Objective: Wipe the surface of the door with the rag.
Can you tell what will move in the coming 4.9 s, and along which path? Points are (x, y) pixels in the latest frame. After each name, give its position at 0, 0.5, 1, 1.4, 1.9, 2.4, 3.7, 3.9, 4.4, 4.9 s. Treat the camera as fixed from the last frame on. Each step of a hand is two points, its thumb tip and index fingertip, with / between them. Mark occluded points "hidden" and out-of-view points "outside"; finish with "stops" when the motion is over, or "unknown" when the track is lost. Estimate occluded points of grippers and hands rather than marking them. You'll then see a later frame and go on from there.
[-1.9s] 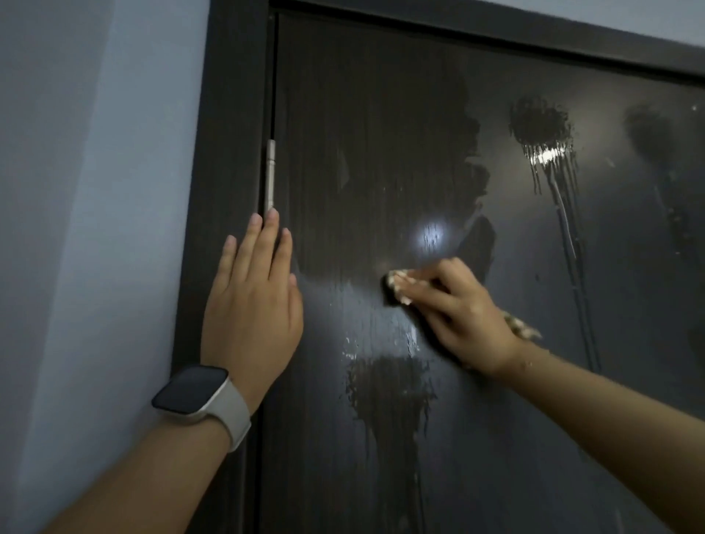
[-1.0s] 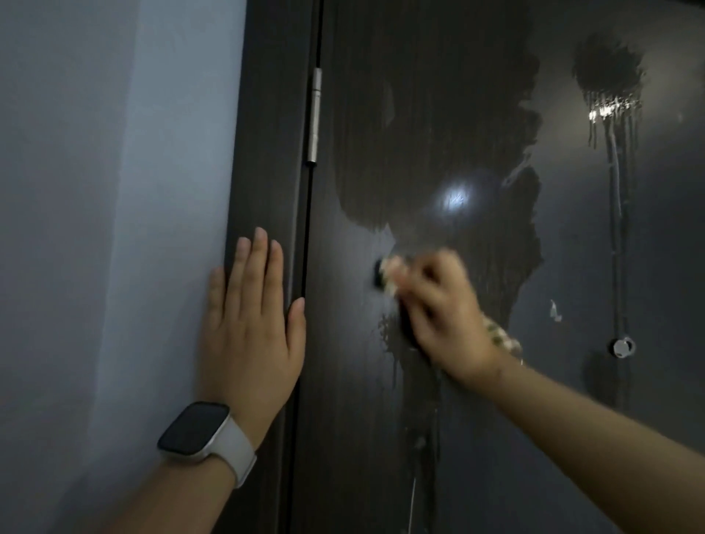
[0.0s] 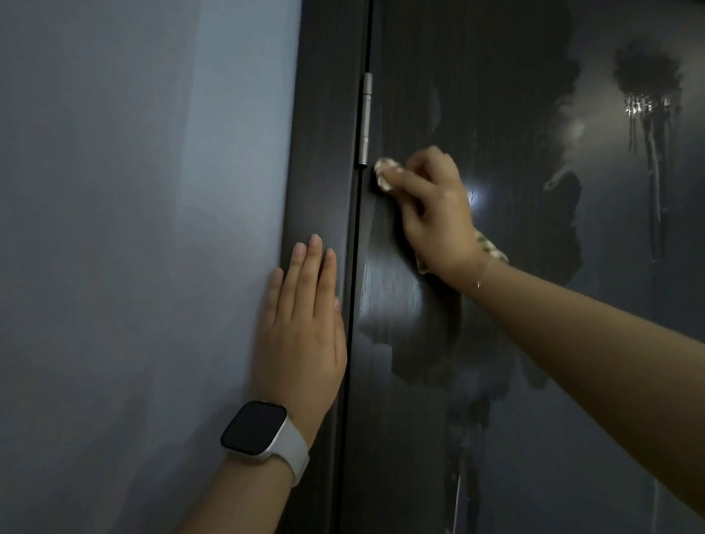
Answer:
checkered rag: (390, 176) (452, 116) (435, 68) (383, 162) (381, 421) (505, 521) outside outside outside outside
left hand: (330, 296)/(324, 250) (329, 296)/(323, 250) (331, 297)/(322, 251) (331, 298)/(325, 251) (331, 362)/(325, 308) (381, 529)/(348, 458) outside/(314, 485) stops
right hand: (397, 183)/(380, 172) (454, 110)/(445, 124) (435, 64)/(426, 76) (390, 170)/(379, 159) (396, 424)/(374, 414) (510, 484)/(505, 466) outside outside outside outside

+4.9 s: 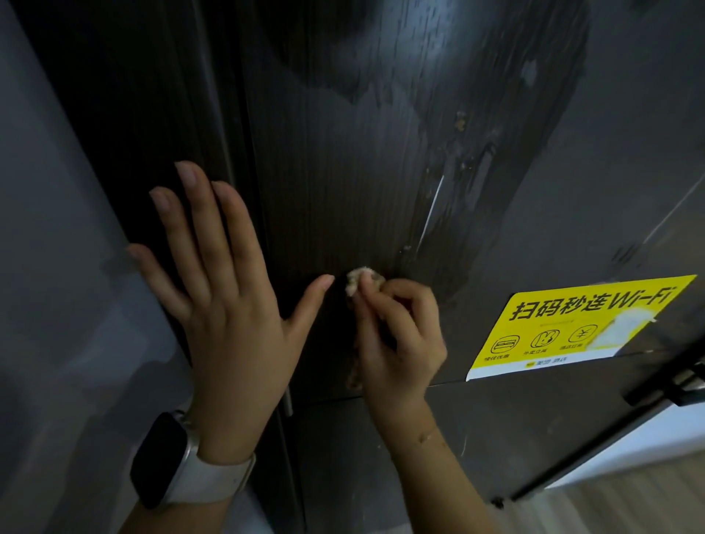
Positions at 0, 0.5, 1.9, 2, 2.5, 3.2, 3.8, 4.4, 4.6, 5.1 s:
checkered rag: (361, 288) (444, 288) (421, 323) (460, 288) (434, 239) (353, 299) (323, 307) (333, 367) (356, 400) (387, 421)
left hand: (328, 261)/(214, 183) (318, 268)/(208, 179) (322, 274)/(213, 177) (322, 274)/(214, 177) (271, 267)/(195, 179) (245, 266)/(194, 185) (241, 266)/(182, 184) (258, 310)/(192, 233) (274, 333)/(208, 264) (286, 344)/(219, 277)
right hand: (366, 295)/(368, 286) (466, 231)/(465, 227) (435, 252)/(435, 248) (493, 195)/(490, 195) (440, 116)/(435, 108) (313, 224)/(294, 202) (286, 222)/(267, 194) (307, 347)/(292, 332) (320, 340)/(312, 334) (366, 359)/(361, 351)

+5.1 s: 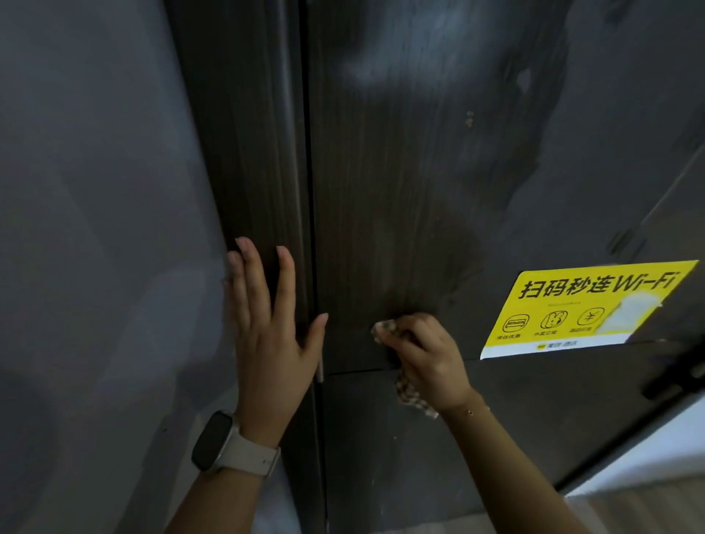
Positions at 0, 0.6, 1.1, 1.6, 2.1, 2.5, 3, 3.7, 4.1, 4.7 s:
checkered rag: (408, 382) (447, 387) (340, 412) (396, 373) (459, 371) (371, 415) (476, 358) (430, 375) (375, 378) (348, 424)
left hand: (322, 309)/(275, 244) (329, 337)/(276, 288) (327, 333)/(271, 286) (327, 332)/(274, 288) (326, 334)/(272, 288) (325, 336)/(275, 287) (324, 337)/(274, 288) (326, 341)/(279, 288) (318, 343)/(280, 288) (317, 346)/(282, 287)
right hand: (389, 328)/(385, 323) (467, 335)/(464, 323) (368, 362)/(364, 358) (402, 374)/(402, 370) (466, 362)/(471, 369) (405, 375)/(403, 372) (503, 300)/(509, 306) (453, 332)/(451, 322) (380, 367)/(375, 358) (357, 381)/(347, 366)

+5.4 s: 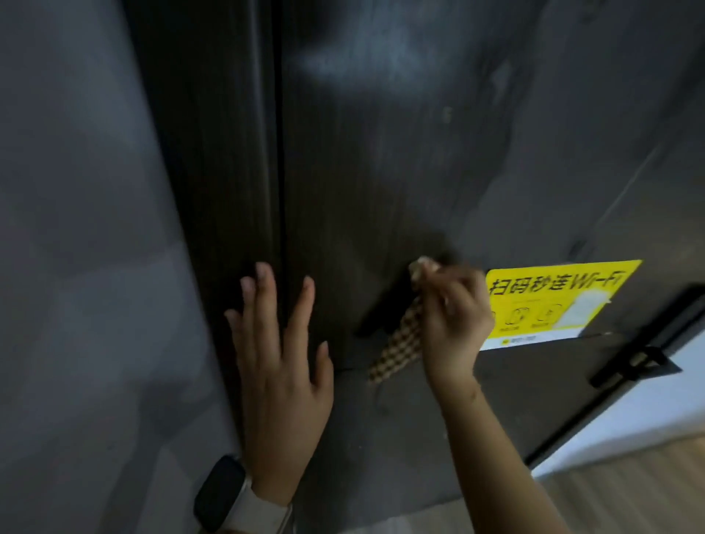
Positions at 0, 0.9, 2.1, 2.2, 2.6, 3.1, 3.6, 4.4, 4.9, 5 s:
checkered rag: (404, 333) (534, 261) (575, 287) (575, 286) (580, 272) (610, 233) (615, 229) (603, 264) (576, 253) (607, 217)
left hand: (324, 342)/(302, 275) (514, 264)/(496, 176) (511, 263)/(500, 175) (509, 264)/(501, 176) (516, 263)/(503, 177) (515, 263)/(502, 178) (510, 262)/(501, 179) (521, 252)/(505, 181) (494, 179)/(502, 97) (496, 179)/(507, 98)
right hand: (427, 276)/(425, 273) (538, 266)/(548, 251) (601, 230)/(605, 220) (593, 239)/(597, 230) (608, 218)/(610, 210) (655, 164)/(656, 158) (653, 167)/(652, 156) (626, 193)/(619, 190) (616, 192)/(610, 182) (670, 142)/(668, 137)

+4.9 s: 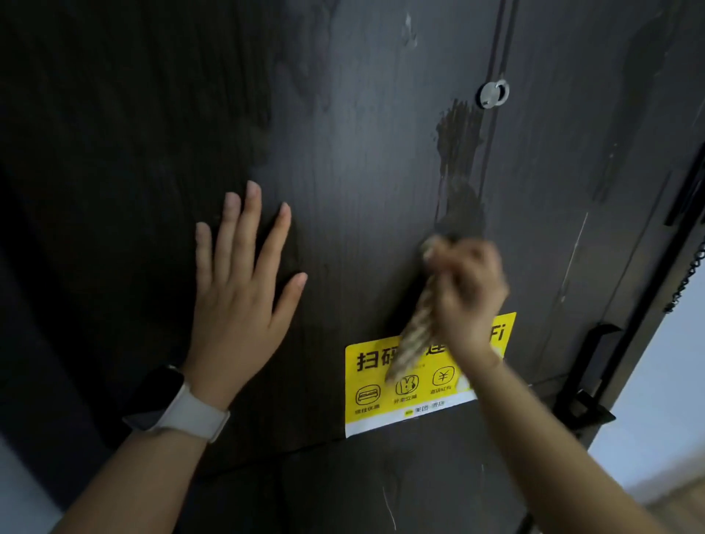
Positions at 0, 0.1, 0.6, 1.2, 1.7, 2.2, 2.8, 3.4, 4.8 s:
checkered rag: (418, 322) (436, 284) (430, 267) (451, 266) (434, 304) (444, 316) (446, 322) (456, 317) (464, 248)
left hand: (297, 267)/(275, 199) (298, 267)/(278, 200) (288, 262)/(269, 197) (285, 260)/(267, 197) (289, 264)/(269, 198) (289, 265)/(269, 199) (290, 266)/(270, 200) (290, 266)/(268, 200) (290, 253)/(280, 190)
right hand: (441, 259)/(431, 251) (466, 213)/(464, 208) (460, 192)/(456, 192) (483, 199)/(480, 201) (457, 239)/(458, 250) (462, 249)/(466, 264) (458, 252)/(465, 266) (461, 249)/(463, 258) (489, 155)/(485, 154)

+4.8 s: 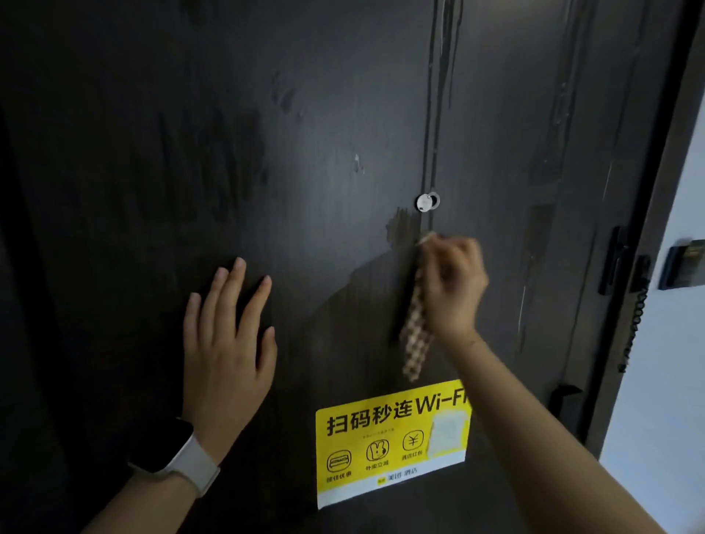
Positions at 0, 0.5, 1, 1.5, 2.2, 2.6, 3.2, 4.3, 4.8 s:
checkered rag: (416, 319) (438, 293) (417, 288) (427, 284) (433, 262) (415, 263) (445, 230) (440, 189) (454, 142)
left hand: (266, 326)/(260, 276) (318, 212)/(319, 166) (320, 212)/(322, 166) (319, 213)/(321, 167) (320, 213)/(320, 167) (320, 213)/(322, 167) (320, 214)/(320, 168) (335, 56)/outside (338, 36)/outside
right hand: (430, 246)/(428, 244) (449, 218)/(446, 216) (416, 213)/(415, 216) (439, 213)/(436, 217) (435, 190)/(437, 197) (422, 204)/(417, 204) (451, 151)/(452, 158) (449, 99)/(443, 89) (474, 38)/(467, 31)

